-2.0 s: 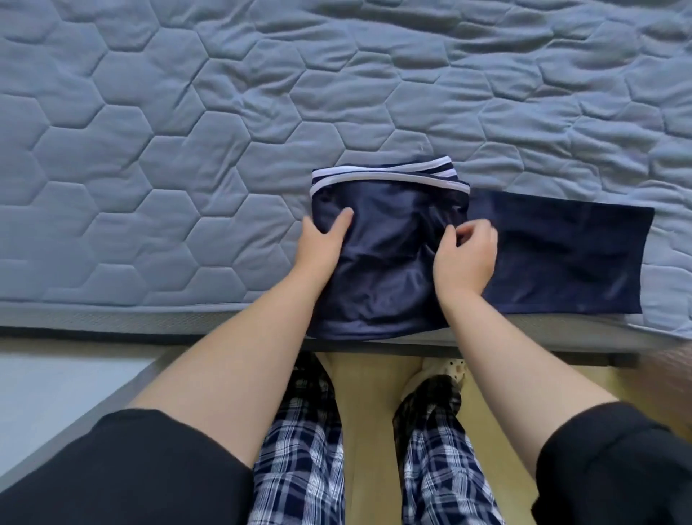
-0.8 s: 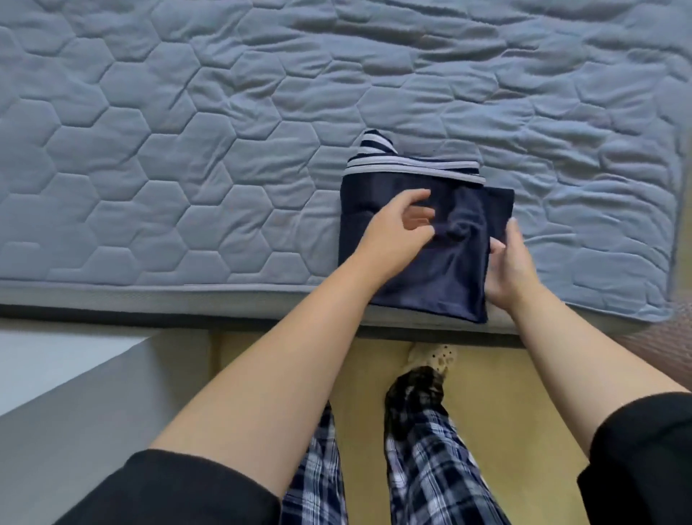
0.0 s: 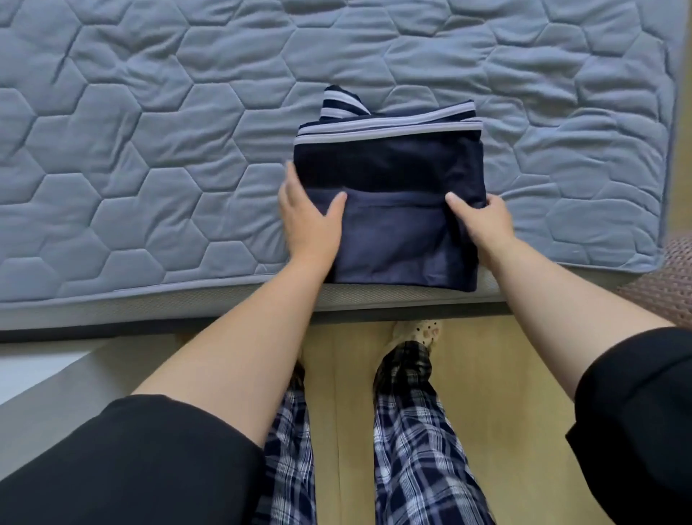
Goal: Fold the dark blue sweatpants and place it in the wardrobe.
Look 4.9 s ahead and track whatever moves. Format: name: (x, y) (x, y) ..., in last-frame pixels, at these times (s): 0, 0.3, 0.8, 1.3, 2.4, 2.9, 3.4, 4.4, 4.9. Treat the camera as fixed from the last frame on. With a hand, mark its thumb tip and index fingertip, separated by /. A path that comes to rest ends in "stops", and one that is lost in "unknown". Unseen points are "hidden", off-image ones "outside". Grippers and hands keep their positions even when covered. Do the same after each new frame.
dark blue sweatpants with white stripes: (391, 195) (383, 204) (295, 310) outside hidden hidden hidden hidden hidden
left hand: (339, 193)/(287, 163) (349, 219)/(335, 202) (280, 352)/(265, 352) outside unknown
right hand: (446, 193)/(458, 198) (405, 207)/(426, 210) (326, 309)/(327, 301) outside unknown

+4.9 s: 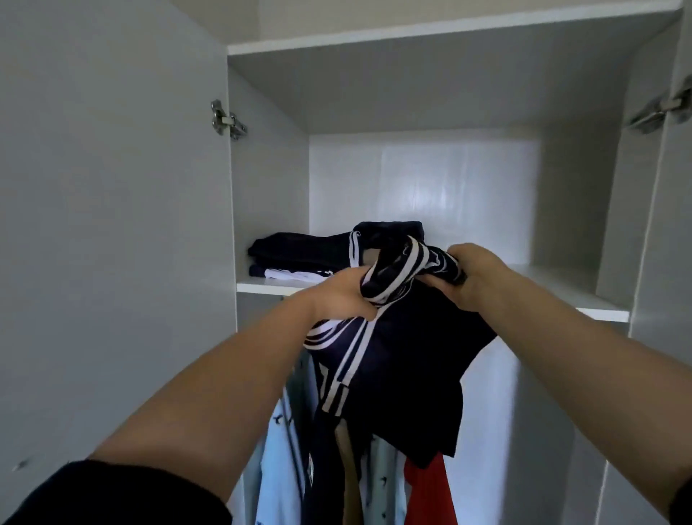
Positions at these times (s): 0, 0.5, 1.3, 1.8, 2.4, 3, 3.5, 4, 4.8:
dark blue sweatpants with white stripes: (402, 341) (306, 157) (313, 242) (313, 246) (319, 246) stops
white wardrobe door with black knob: (665, 314) (665, 314) (665, 314) (665, 314) (665, 314) (665, 314) outside (523, 411) (510, 367)
left hand: (369, 316)/(386, 293) (301, 130)/(312, 111) (305, 232)/(304, 229) (308, 236)/(309, 233) (382, 274)/(386, 262) outside outside (435, 480)/(431, 474) (405, 407)/(409, 400)
right hand: (395, 245)/(423, 258) (359, 146)/(357, 140) (327, 220)/(332, 224) (322, 239)/(327, 241) (433, 274)/(436, 267) outside outside (467, 425)/(451, 413) (423, 367)/(415, 368)

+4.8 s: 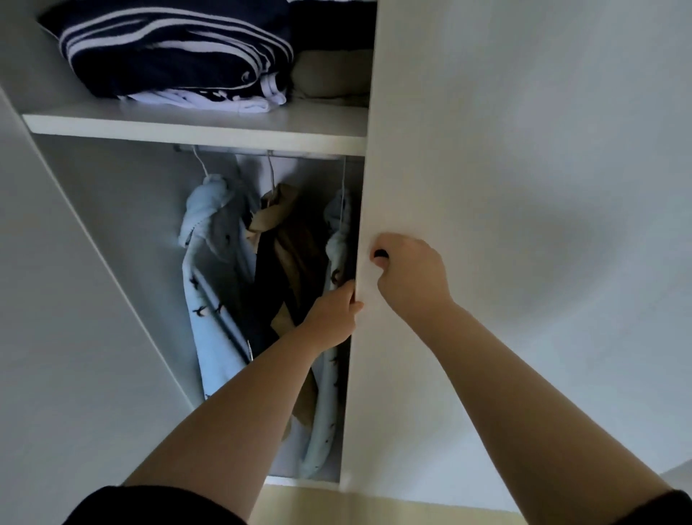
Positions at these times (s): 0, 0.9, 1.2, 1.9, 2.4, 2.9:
white wardrobe door with black knob: (508, 249) (535, 221) stops
white wardrobe door with black knob: (65, 346) (65, 346) (65, 346) (160, 261) (219, 205) (208, 192)
left hand: (359, 301)/(365, 290) (5, 436)/(65, 405) unknown
right hand: (388, 257)/(375, 258) (153, 366)/(153, 345) outside (13, 439)/outside (364, 270)/(337, 262) (383, 246)/(375, 252)

